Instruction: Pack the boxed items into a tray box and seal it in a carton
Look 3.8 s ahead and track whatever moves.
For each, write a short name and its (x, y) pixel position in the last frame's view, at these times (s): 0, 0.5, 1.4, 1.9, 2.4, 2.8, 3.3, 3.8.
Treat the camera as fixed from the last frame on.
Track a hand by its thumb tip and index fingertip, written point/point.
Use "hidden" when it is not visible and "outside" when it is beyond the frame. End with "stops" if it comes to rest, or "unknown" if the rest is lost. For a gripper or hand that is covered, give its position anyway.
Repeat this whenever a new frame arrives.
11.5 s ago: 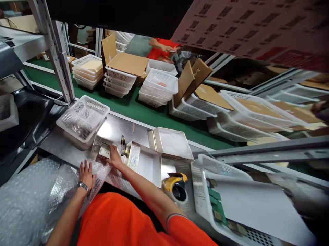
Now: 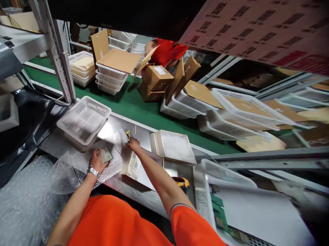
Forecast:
small square boxed item: (105, 155) (95, 161) (100, 153) (103, 158) (103, 155) (106, 156) (110, 159) (109, 158)
clear bubble wrap sheet: (88, 167) (85, 170) (94, 157) (101, 161) (102, 155) (106, 155) (106, 159) (106, 159)
yellow tape dispenser with tape roll: (180, 184) (180, 184) (180, 184) (180, 184) (180, 184) (180, 184) (172, 184) (162, 182)
left hand: (106, 163)/(101, 150) (99, 166)/(89, 156) (93, 159)/(94, 164) (100, 159)/(101, 162) (101, 164)/(104, 161) (107, 165)/(106, 156) (101, 166)/(105, 159) (104, 166)/(107, 162)
right hand: (127, 144)/(127, 140) (101, 161)/(99, 159) (97, 161)/(94, 157) (99, 155)/(99, 155) unknown

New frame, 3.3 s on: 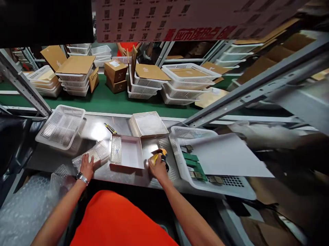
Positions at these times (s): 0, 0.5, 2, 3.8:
small square boxed item: (97, 155) (96, 155) (95, 150) (126, 143)
open gold-edged tray box: (126, 152) (126, 152) (126, 152) (122, 147)
clear bubble wrap sheet: (94, 156) (93, 156) (95, 151) (126, 143)
yellow tape dispenser with tape roll: (146, 160) (136, 158) (162, 178) (162, 173)
left hand: (90, 164)/(93, 157) (92, 163)/(94, 159) (97, 153)/(91, 150) (120, 152)/(116, 138)

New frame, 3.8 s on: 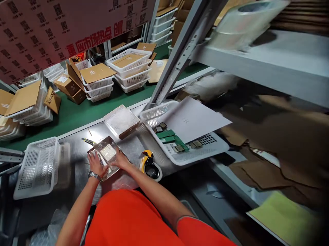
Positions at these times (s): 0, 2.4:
long rectangular boxed item: (100, 163) (105, 173)
left hand: (107, 164)/(98, 151) (108, 161)/(107, 146)

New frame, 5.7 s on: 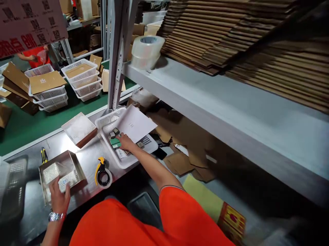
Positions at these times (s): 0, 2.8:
right hand: (122, 148)/(116, 138) (107, 182)/(103, 183)

